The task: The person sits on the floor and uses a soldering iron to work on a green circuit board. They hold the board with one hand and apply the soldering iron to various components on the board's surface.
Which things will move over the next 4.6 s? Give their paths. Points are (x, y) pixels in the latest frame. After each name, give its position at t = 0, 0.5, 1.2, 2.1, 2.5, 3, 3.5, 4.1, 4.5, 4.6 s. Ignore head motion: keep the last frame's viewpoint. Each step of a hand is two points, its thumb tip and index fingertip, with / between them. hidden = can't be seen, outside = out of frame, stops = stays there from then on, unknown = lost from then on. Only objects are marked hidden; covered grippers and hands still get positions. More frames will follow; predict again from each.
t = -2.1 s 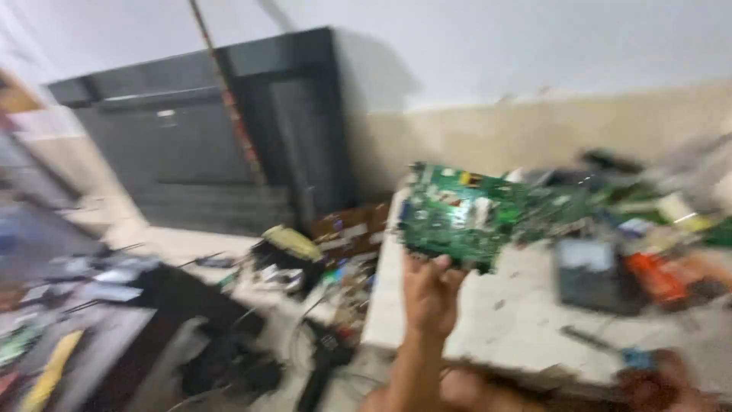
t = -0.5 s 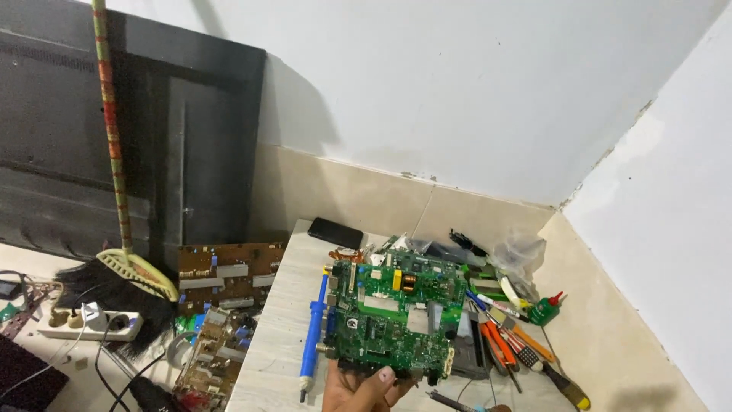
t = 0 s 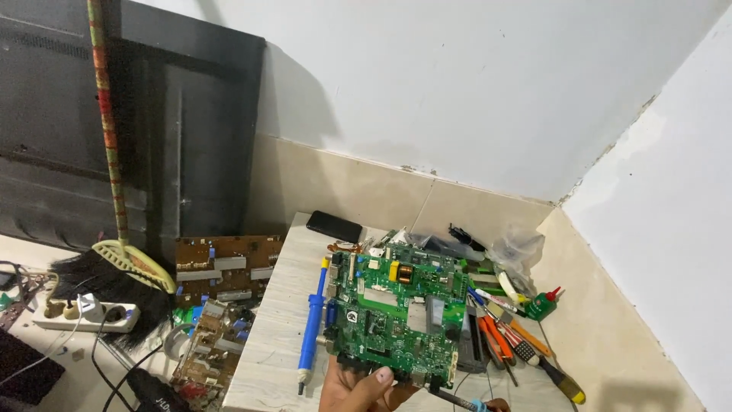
left hand: (384, 363)/(352, 329) (389, 368)/(359, 335) (390, 373)/(360, 344) (393, 375)/(368, 351) (395, 378)/(366, 368) (395, 376)/(367, 356) (397, 378)/(368, 361) (397, 376)/(371, 355) stops

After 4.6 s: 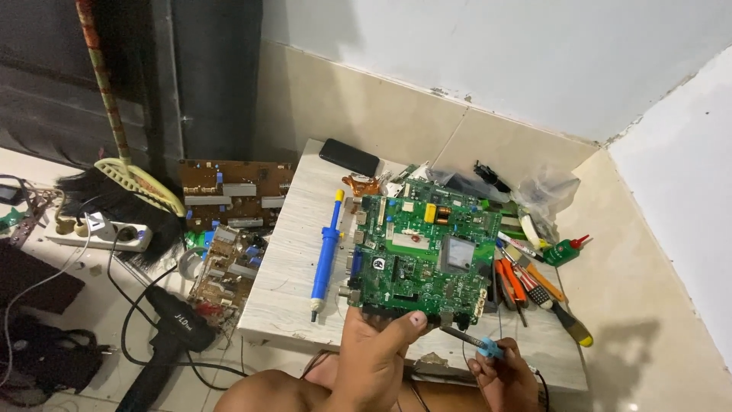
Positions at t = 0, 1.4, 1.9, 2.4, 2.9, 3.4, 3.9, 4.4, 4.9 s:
green circuit board with yellow transformer: (422, 260) (301, 226) (285, 218) (309, 214) (313, 221) stops
soldering iron with light blue handle: (487, 347) (488, 348) (488, 345) (488, 345) (489, 346) (520, 345) (525, 350) (538, 353) (532, 351)
dark green square circuit board: (444, 192) (444, 192) (444, 192) (444, 192) (444, 192) (444, 192) (456, 213) (464, 166) (472, 196)
left hand: (417, 314)/(394, 291) (288, 238)/(262, 239) (279, 233)/(245, 234) (287, 231)/(262, 223) (290, 237)/(268, 229) (401, 238)/(393, 227) (423, 214)/(409, 207) (427, 171)/(413, 165) (436, 191)/(432, 190)
right hand: (509, 349)/(501, 349) (509, 350)/(503, 346) (508, 346)/(500, 343) (507, 347)/(502, 343) (511, 348)/(503, 343) (537, 354)/(535, 351) (543, 356)/(538, 356) (553, 359)/(554, 358) (551, 356)/(550, 355)

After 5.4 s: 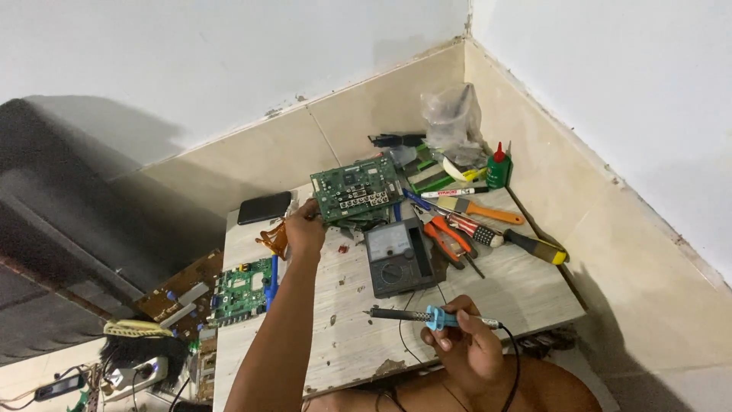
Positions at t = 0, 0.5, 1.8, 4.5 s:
soldering iron with light blue handle: (435, 317) (436, 317) (452, 336) (481, 369)
dark green square circuit board: (357, 189) (359, 189) hidden (292, 250)
narrow green circuit board with RCA jacks: (366, 216) (366, 216) (307, 367) (375, 371)
left hand: (319, 221)/(318, 203) (318, 205)/(315, 202) (305, 313)/(302, 305) (256, 402)/(250, 369)
right hand: (460, 312)/(451, 315) (462, 311)/(454, 314) (477, 334)/(461, 337) (447, 400)/(502, 411)

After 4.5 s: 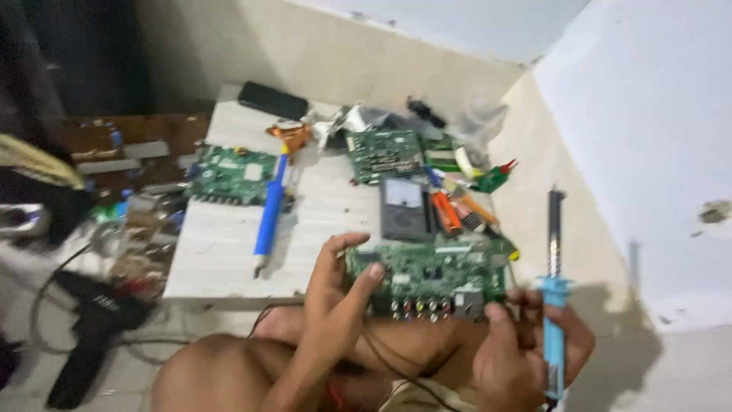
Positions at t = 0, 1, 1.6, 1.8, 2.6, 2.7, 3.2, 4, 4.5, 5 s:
soldering iron with light blue handle: (554, 288) (585, 317) (578, 321) (578, 319) (577, 318) (576, 317) (585, 316) (585, 312) (578, 309) (525, 282)
narrow green circuit board with RCA jacks: (429, 280) (442, 304) (426, 303) (427, 303) (433, 306) (432, 305) (443, 307) (447, 305) (445, 305) (307, 282)
left hand: (379, 265)/(366, 237) (378, 299)/(366, 264) (375, 295)/(363, 263) (372, 294)/(361, 261) (376, 297)/(368, 263) (372, 303)/(365, 264) (375, 305)/(367, 265) (374, 303)/(371, 267) (375, 301)/(371, 267) (300, 308)/(280, 296)
right hand: (504, 308)/(563, 315) (524, 336)/(585, 349) (511, 346)/(581, 352) (513, 345)/(582, 352) (515, 348)/(582, 352) (515, 347)/(580, 351) (524, 341)/(589, 351) (529, 332)/(590, 346) (525, 329)/(584, 341) (500, 300)/(521, 293)

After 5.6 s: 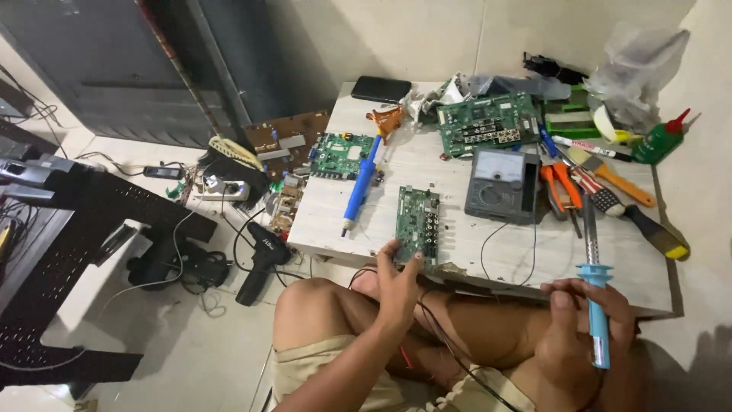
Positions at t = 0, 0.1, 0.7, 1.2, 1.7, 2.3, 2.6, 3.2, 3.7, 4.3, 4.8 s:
soldering iron with light blue handle: (594, 275) (593, 274) (553, 268) (523, 266) (520, 265) (443, 279) (448, 278) (455, 251) (463, 242) (491, 260) (462, 261)
left hand: (414, 254)/(397, 244) (416, 259)/(402, 244) (390, 275)/(392, 256) (359, 218)/(354, 222) (347, 265)/(357, 247) (397, 303)/(407, 294) (414, 298)/(420, 291) (384, 235)/(389, 226) (388, 230)/(393, 225) (395, 233)/(402, 228) (401, 231)/(408, 227)
right hand: (568, 298)/(589, 288) (566, 295)/(586, 285) (532, 285)/(542, 277) (508, 285)/(514, 279) (506, 286)/(514, 280) (426, 297)/(436, 289) (420, 298)/(434, 295) (434, 275)/(438, 260) (438, 266)/(448, 250) (493, 281)/(491, 269) (470, 268)/(476, 262)

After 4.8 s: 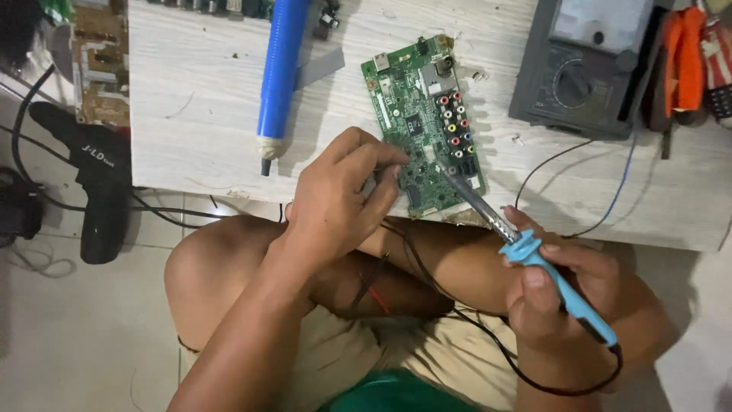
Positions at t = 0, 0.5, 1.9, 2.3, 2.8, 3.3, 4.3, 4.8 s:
soldering iron with light blue handle: (520, 246) (507, 244) (501, 244) stops
right hand: (544, 270)/(550, 254) (520, 260)/(527, 250) (515, 268)/(520, 256) stops

